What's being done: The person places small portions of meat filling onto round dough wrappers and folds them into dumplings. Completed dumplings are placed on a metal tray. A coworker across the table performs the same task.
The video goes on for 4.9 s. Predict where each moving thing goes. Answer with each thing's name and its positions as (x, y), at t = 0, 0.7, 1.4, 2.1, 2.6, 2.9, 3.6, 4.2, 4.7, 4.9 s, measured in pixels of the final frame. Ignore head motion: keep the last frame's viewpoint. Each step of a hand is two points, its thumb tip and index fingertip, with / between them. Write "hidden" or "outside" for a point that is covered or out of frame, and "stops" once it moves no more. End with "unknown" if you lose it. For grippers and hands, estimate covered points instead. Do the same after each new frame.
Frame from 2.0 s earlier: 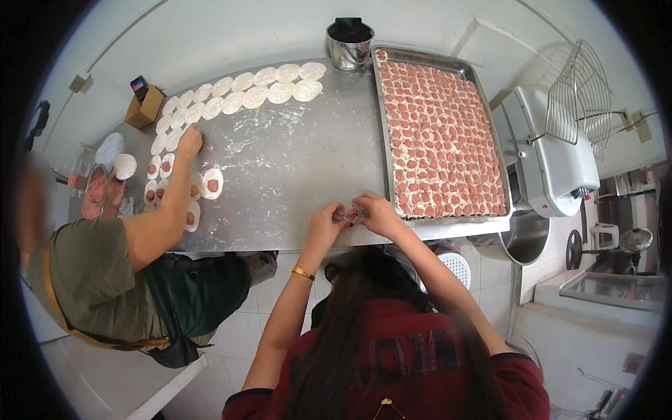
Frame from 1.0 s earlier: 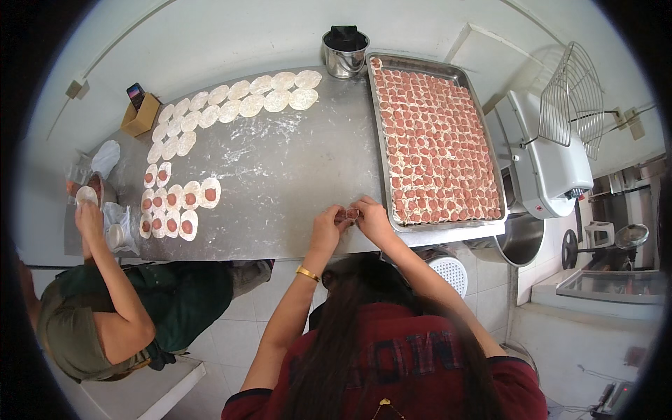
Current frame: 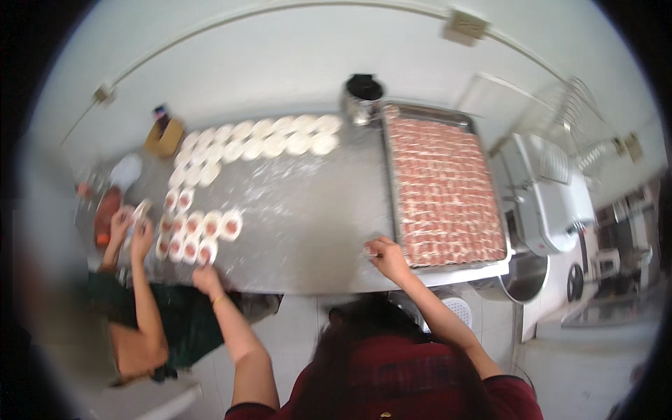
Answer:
meat dumpling in round wrapper: (372, 252) (465, 129) (456, 133) (453, 135) (453, 136) hidden hidden hidden hidden hidden
meat dumpling in round wrapper: (207, 252) (269, 280) (301, 263) (310, 254) (309, 260) (333, 239) (343, 251) (340, 258) (342, 261) (347, 267)
left hand: (205, 262)/(205, 267) (247, 296)/(247, 284) (271, 285)/(274, 276) (279, 273)/(279, 264) (278, 282)/(280, 272) (300, 264)/(301, 254) (329, 264)/(328, 255) (333, 261)/(333, 257) (336, 267)/(334, 260) (340, 272)/(337, 270)
right hand: (374, 258)/(367, 246) (466, 133)/(463, 126) (460, 139)/(454, 137) (456, 136)/(450, 136) (453, 134)/(453, 135) (458, 117)/(454, 111) (353, 248)/(350, 247) (351, 257)/(349, 249) (354, 265)/(353, 254) (355, 272)/(352, 259)

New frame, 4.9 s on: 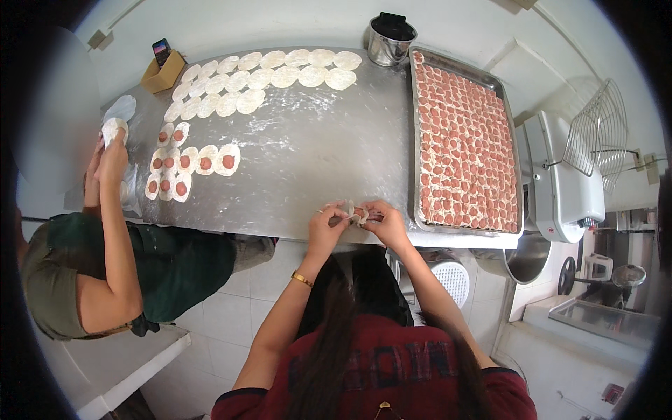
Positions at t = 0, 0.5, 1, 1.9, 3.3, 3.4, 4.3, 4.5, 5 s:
meat dumpling in round wrapper: (358, 214) (359, 220) (363, 219) (368, 217) (378, 210) (389, 206) (486, 89) (486, 90) (487, 95)
meat dumpling in round wrapper: (228, 161) (228, 161) (228, 161) (228, 161) hidden hidden (293, 193) (291, 194) (296, 192)
left hand: (346, 219)/(344, 216) (356, 228)/(351, 211) (361, 228)/(356, 217) (359, 224)/(356, 211) (231, 185)/(227, 185) (234, 171)/(230, 172) (288, 215)/(282, 220) (288, 218)/(280, 221) (293, 212)/(284, 217)
right hand: (362, 221)/(361, 206) (372, 224)/(364, 213) (371, 225)/(365, 212) (378, 220)/(370, 205) (377, 216)/(374, 203) (389, 214)/(389, 198) (490, 94)/(484, 89) (489, 97)/(485, 94) (488, 99)/(487, 98)

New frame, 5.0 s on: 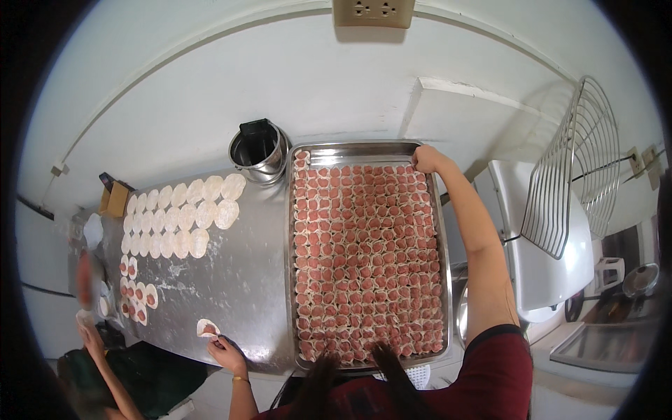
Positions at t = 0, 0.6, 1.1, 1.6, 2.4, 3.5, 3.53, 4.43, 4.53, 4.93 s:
meat dumpling in round wrapper: (208, 330) (206, 330) (209, 332) (204, 330) (257, 346) (242, 355) (242, 355) (248, 353) (249, 357) (251, 358)
left hand: (219, 337)/(215, 339) (220, 338)/(217, 340) (210, 340)/(209, 339) (202, 328)/(205, 320) (255, 336)/(259, 327) (255, 340)/(251, 335) (254, 341)/(251, 335) (265, 344)/(259, 332) (265, 346)/(260, 334) (269, 347)/(263, 340)
right hand: (418, 167)/(418, 165) (424, 166)/(419, 164) (435, 155)/(423, 146) (284, 317)/(277, 306) (282, 333)/(278, 325) (262, 346)/(264, 335) (264, 344)/(265, 333) (272, 342)/(266, 333) stops

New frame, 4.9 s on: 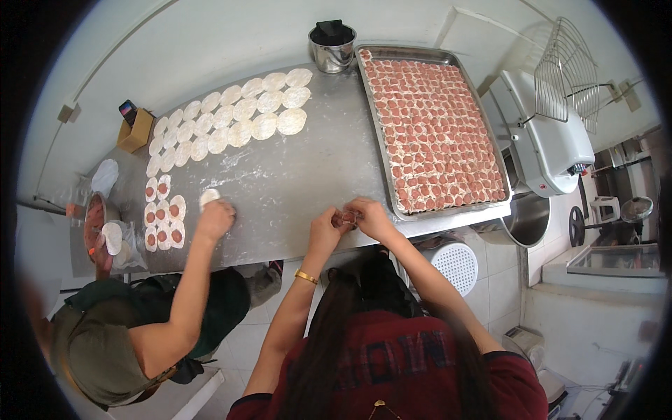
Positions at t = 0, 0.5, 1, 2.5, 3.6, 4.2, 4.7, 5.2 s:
meat dumpling in round wrapper: (349, 218) (352, 219) (353, 216) (354, 208) (344, 216) (336, 230) (342, 223) (344, 219)
left hand: (349, 226)/(342, 218) (351, 226)/(345, 215) (350, 221)/(345, 208) (351, 216)/(347, 205) (351, 231)/(334, 210) (347, 239)/(331, 226) (347, 229)/(336, 220) (347, 233)/(334, 222)
right hand: (356, 217)/(348, 209) (363, 219)/(353, 209) (365, 218)/(356, 206) (362, 213)/(356, 200) (441, 99)/(434, 84) (445, 75)/(438, 70) (415, 77)/(407, 66) (354, 221)/(342, 215)

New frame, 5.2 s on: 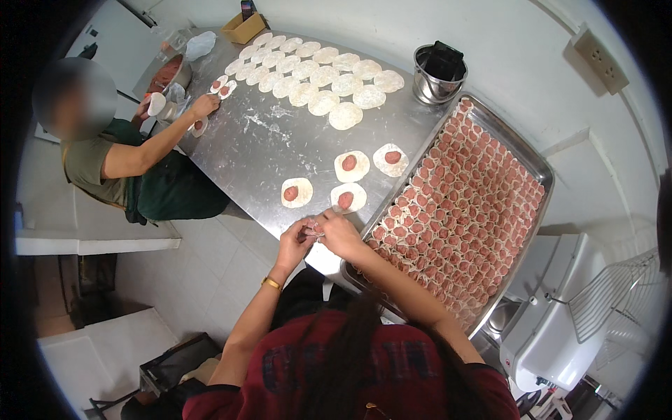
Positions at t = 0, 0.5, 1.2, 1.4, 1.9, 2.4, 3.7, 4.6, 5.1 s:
meat dumpling in round wrapper: (314, 228) (472, 125) (473, 117) stops
meat dumpling in round wrapper: (200, 125) (200, 125) (200, 125) (200, 125) (200, 125) (200, 125) (347, 232) (339, 234) (340, 234)
left hand: (314, 238)/(311, 223) (303, 237)/(303, 230) (306, 235)/(304, 231) (306, 236)/(304, 231) (306, 236)/(304, 231) (305, 235)/(302, 231) (318, 231)/(319, 225) (310, 235)/(315, 227) (301, 245)/(303, 239)
right hand: (323, 236)/(320, 223) (461, 129)/(466, 122) (473, 119)/(470, 116) (475, 118)/(472, 116) (475, 121)/(469, 118) (464, 118)/(469, 118) (345, 244)/(349, 237) (330, 241)/(333, 235) (330, 244)/(336, 233)

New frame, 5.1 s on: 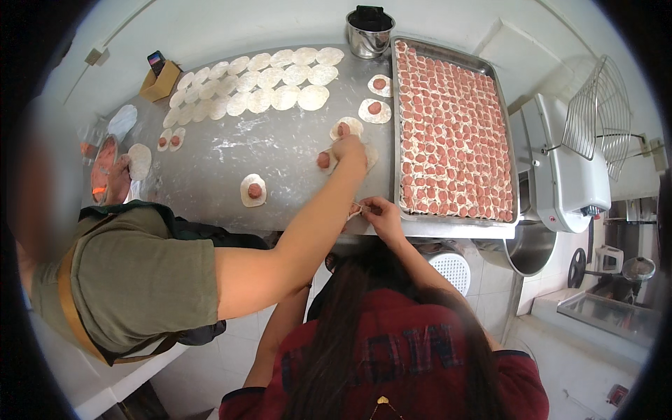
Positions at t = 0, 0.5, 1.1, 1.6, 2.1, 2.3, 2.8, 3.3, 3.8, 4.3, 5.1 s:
meat dumpling in round wrapper: (356, 209) (355, 215) (355, 215) (355, 213) (354, 213) (357, 212) (355, 210) (392, 153) (425, 51) (415, 54) (415, 57)
left hand: (347, 221)/(346, 215) (348, 225)/(346, 220) (352, 224)/(347, 211) (352, 221)/(346, 212) (355, 220)/(349, 212) (351, 221)/(347, 210) (352, 217)/(349, 205) (333, 211)/(330, 205) (344, 212)/(343, 206) (330, 221)/(322, 219) (329, 223)/(322, 221)
right hand: (363, 213)/(362, 201) (363, 220)/(357, 208) (365, 213)/(358, 205) (365, 214)/(358, 207) (364, 215)/(356, 207) (367, 214)/(360, 206) (363, 212)/(355, 203) (388, 162)/(386, 148) (421, 51)/(425, 52) (411, 56)/(415, 57) (408, 56)/(411, 57)

